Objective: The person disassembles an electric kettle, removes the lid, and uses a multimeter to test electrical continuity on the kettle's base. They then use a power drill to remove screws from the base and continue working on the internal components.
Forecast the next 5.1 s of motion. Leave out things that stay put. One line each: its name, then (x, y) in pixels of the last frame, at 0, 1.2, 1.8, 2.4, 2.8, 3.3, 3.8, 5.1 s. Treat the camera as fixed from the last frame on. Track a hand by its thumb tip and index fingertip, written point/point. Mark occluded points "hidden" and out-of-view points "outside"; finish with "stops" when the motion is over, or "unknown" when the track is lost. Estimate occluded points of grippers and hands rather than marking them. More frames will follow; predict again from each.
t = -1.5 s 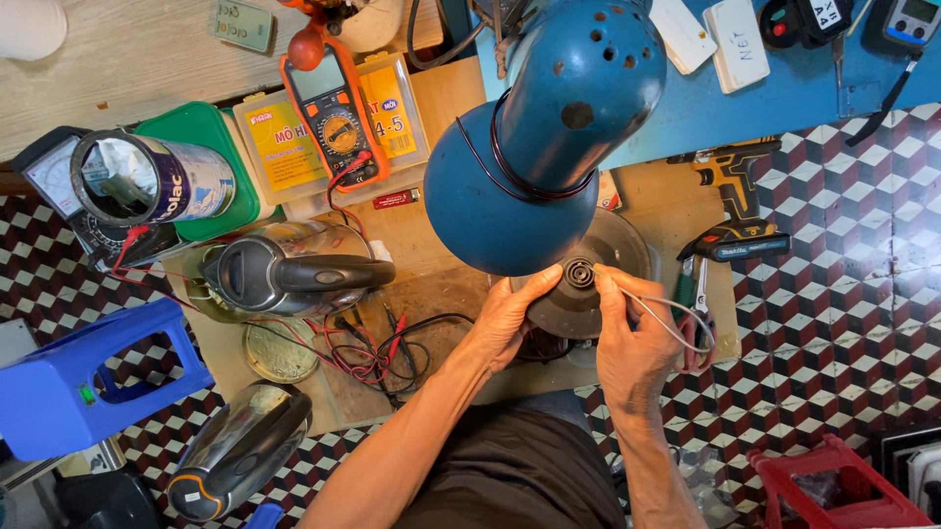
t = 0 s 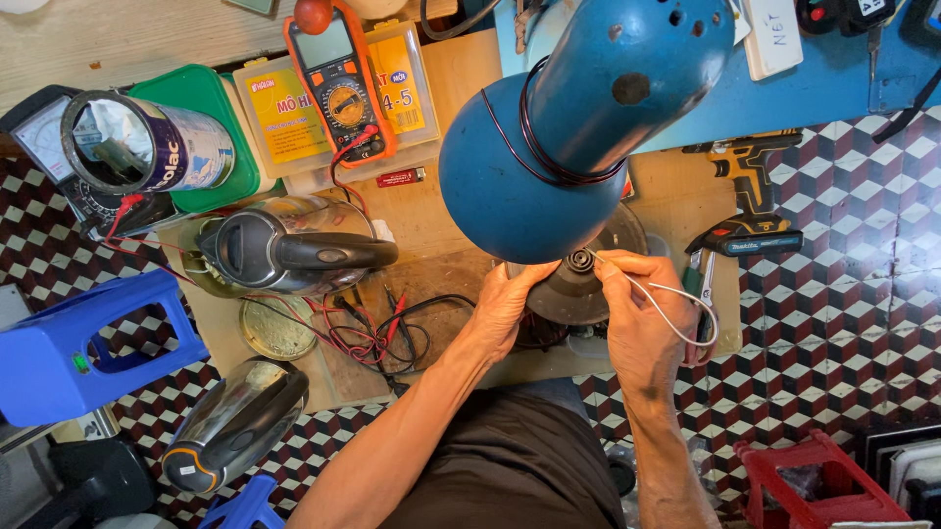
round dark kettle power base: (582, 269) (572, 277) (572, 280) (557, 286) (555, 287) (563, 284) (558, 285) (450, 259)
looped white wire: (679, 307) (693, 298) (684, 300) (646, 305) (670, 297) (688, 295) (691, 293) (505, 257)
left hand: (551, 259)/(558, 252) (541, 261)/(547, 251) (543, 263)/(546, 251) (525, 261)/(536, 249) (523, 261)/(533, 252) (533, 263)/(540, 258) (524, 263)/(531, 257) (435, 270)/(433, 256)
right hand: (608, 267)/(611, 260) (614, 268)/(614, 259) (608, 269)/(609, 263) (578, 269)/(583, 258) (588, 267)/(592, 257) (606, 268)/(606, 257) (600, 264)/(599, 256) (502, 257)/(497, 244)

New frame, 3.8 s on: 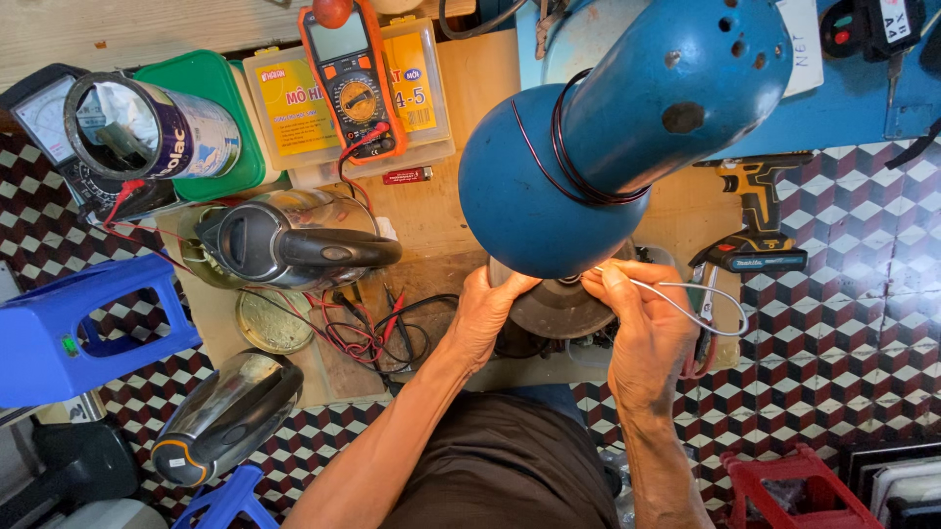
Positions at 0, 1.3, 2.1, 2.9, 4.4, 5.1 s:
round dark kettle power base: (566, 291) (459, 262) (460, 259) (465, 264) stops
looped white wire: (703, 304) (515, 261) (608, 301) (615, 290) (603, 300) (614, 293)
left hand: (533, 268)/(538, 261) (443, 273)/(440, 258) (447, 274)/(443, 261) (451, 275)/(447, 263) (451, 280)/(450, 263) (456, 276)/(457, 258)
right hand: (612, 272)/(610, 264) (512, 262)/(507, 249) stops

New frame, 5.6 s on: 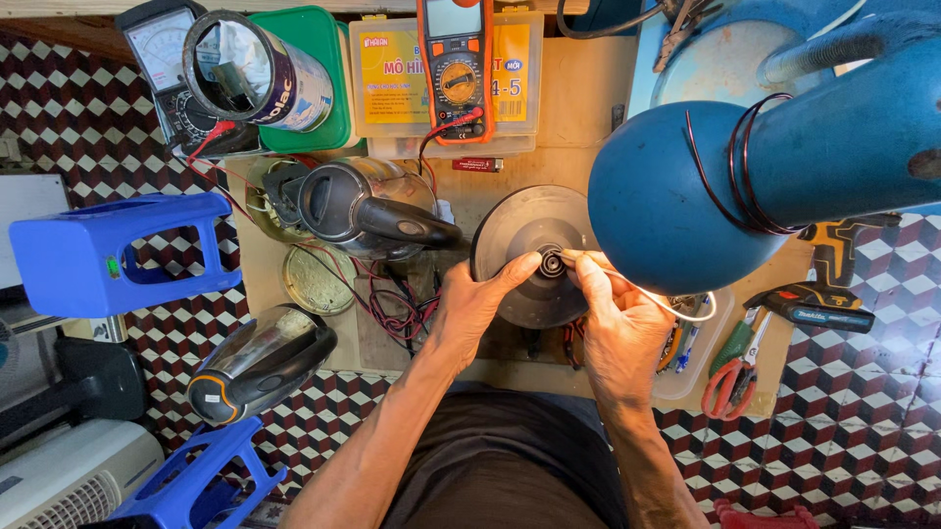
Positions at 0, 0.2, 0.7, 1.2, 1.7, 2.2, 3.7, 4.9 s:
round dark kettle power base: (541, 256) (543, 257) (544, 259) (551, 257) (551, 258) (557, 260) (555, 272) (555, 269)
looped white wire: (675, 307) (672, 312) (677, 307) (715, 291) (706, 295) (711, 299) (702, 303) (720, 298)
right hand: (585, 263)/(580, 249) (583, 266)/(575, 253) (582, 259)/(578, 248) (604, 251)/(600, 239) (603, 255)/(598, 243) (609, 259)/(597, 251) (603, 278)/(597, 264) (615, 269)/(607, 253)

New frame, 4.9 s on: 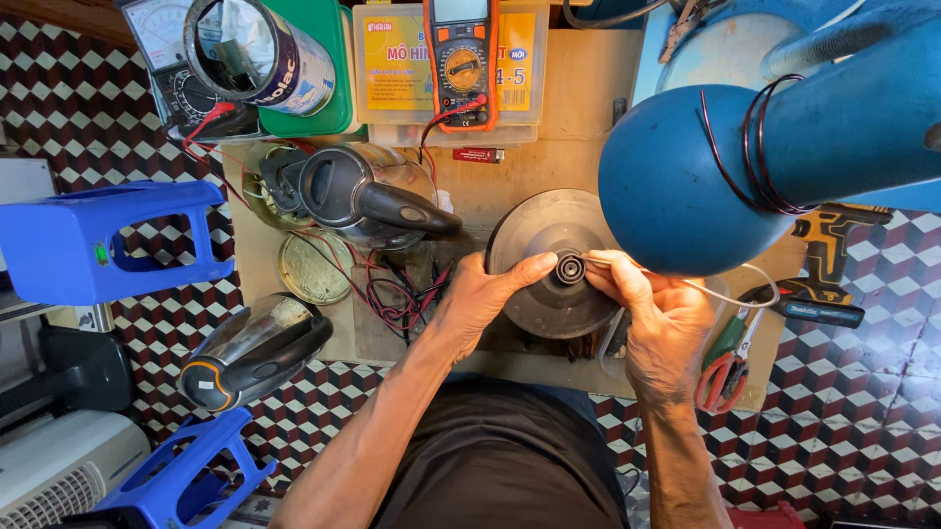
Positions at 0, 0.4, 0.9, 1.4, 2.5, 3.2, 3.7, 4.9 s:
round dark kettle power base: (560, 262) (562, 262) (563, 261) (562, 261) (560, 258) (559, 256) (551, 265) (544, 282)
looped white wire: (726, 291) (724, 288) (723, 292) (723, 295) (727, 294) (722, 290) (710, 277) (720, 273)
left hand: (546, 262)/(549, 257) (547, 262)/(549, 259) (553, 264)/(548, 259) (552, 264)/(547, 261) (545, 260)/(546, 255) (544, 256)/(546, 249) (551, 250)/(545, 241) (542, 251)/(536, 242)
right hand: (621, 262)/(613, 246) (623, 262)/(621, 242) (621, 262)/(617, 248) (624, 265)/(626, 247) (627, 265)/(634, 244) (616, 267)/(616, 252) (600, 266)/(607, 262) (612, 268)/(614, 270)

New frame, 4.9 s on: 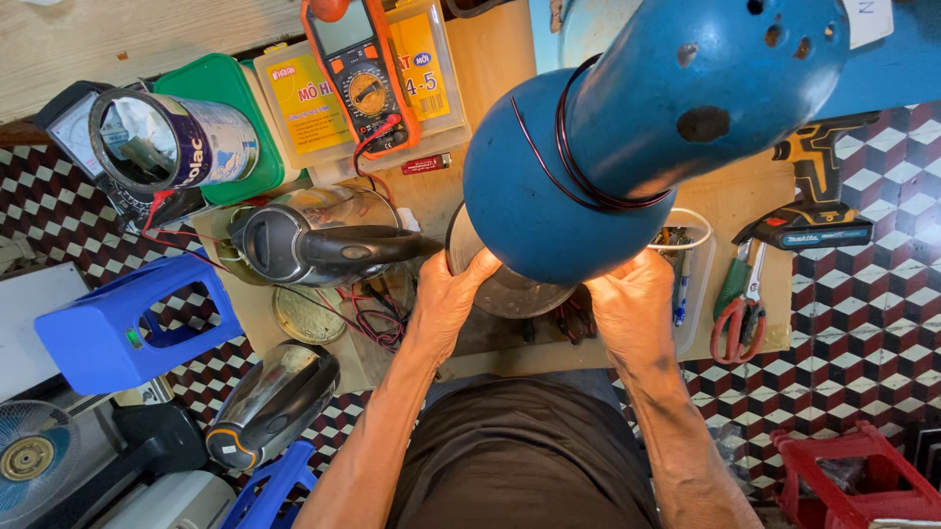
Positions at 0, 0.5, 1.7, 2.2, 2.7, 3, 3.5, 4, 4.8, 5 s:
looped white wire: (684, 235) (680, 252) (668, 265) (676, 236) (677, 238) (674, 245) stops
right hand: (573, 253)/(576, 254) (570, 255)/(574, 242) (558, 254)/(566, 240) (559, 246)/(557, 234) (569, 243)/(560, 231) (568, 242)/(558, 230) (558, 251)/(564, 258) (565, 248)/(575, 250) (566, 250)/(572, 252) (564, 251)/(566, 247)

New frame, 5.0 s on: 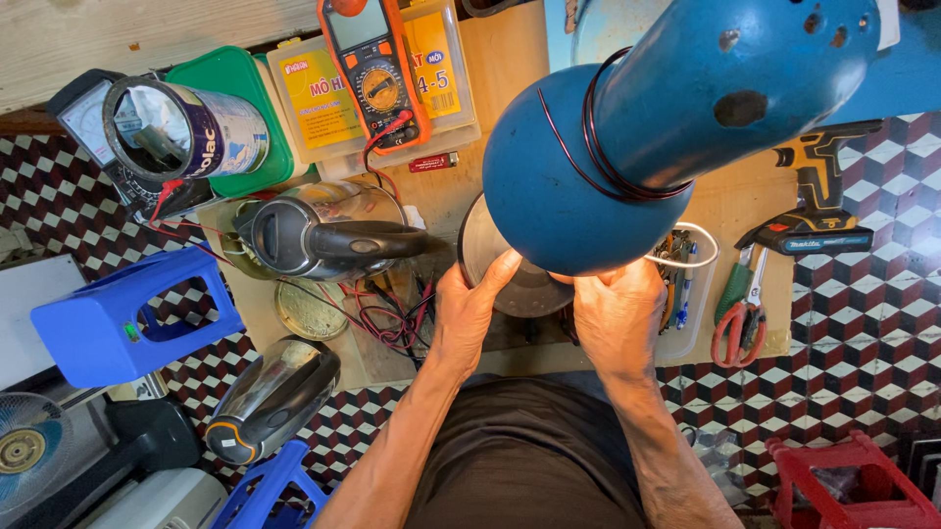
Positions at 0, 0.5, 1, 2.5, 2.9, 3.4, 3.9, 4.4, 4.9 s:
round dark kettle power base: (523, 272) (529, 264) (533, 261) (520, 251) (519, 257) (521, 264) (524, 263) (528, 265) (537, 269)
looped white wire: (688, 250) (711, 243) (697, 234) hidden hidden hidden hidden hidden hidden
left hand: (510, 258)/(512, 241) (514, 261)/(514, 244) (515, 264)/(516, 248) (496, 273)/(510, 251) (496, 279)/(511, 260) (495, 281)/(512, 263) (494, 277)/(511, 266) (496, 281)/(515, 268) (502, 282)/(519, 270)
right hand: (573, 251)/(574, 247) (595, 237)/(600, 221) (580, 235)/(576, 227) (568, 294)/(589, 263) (521, 284)/(537, 250) (524, 288)/(540, 262) (520, 292)/(542, 255) (523, 290)/(542, 262) (531, 297)/(550, 274)

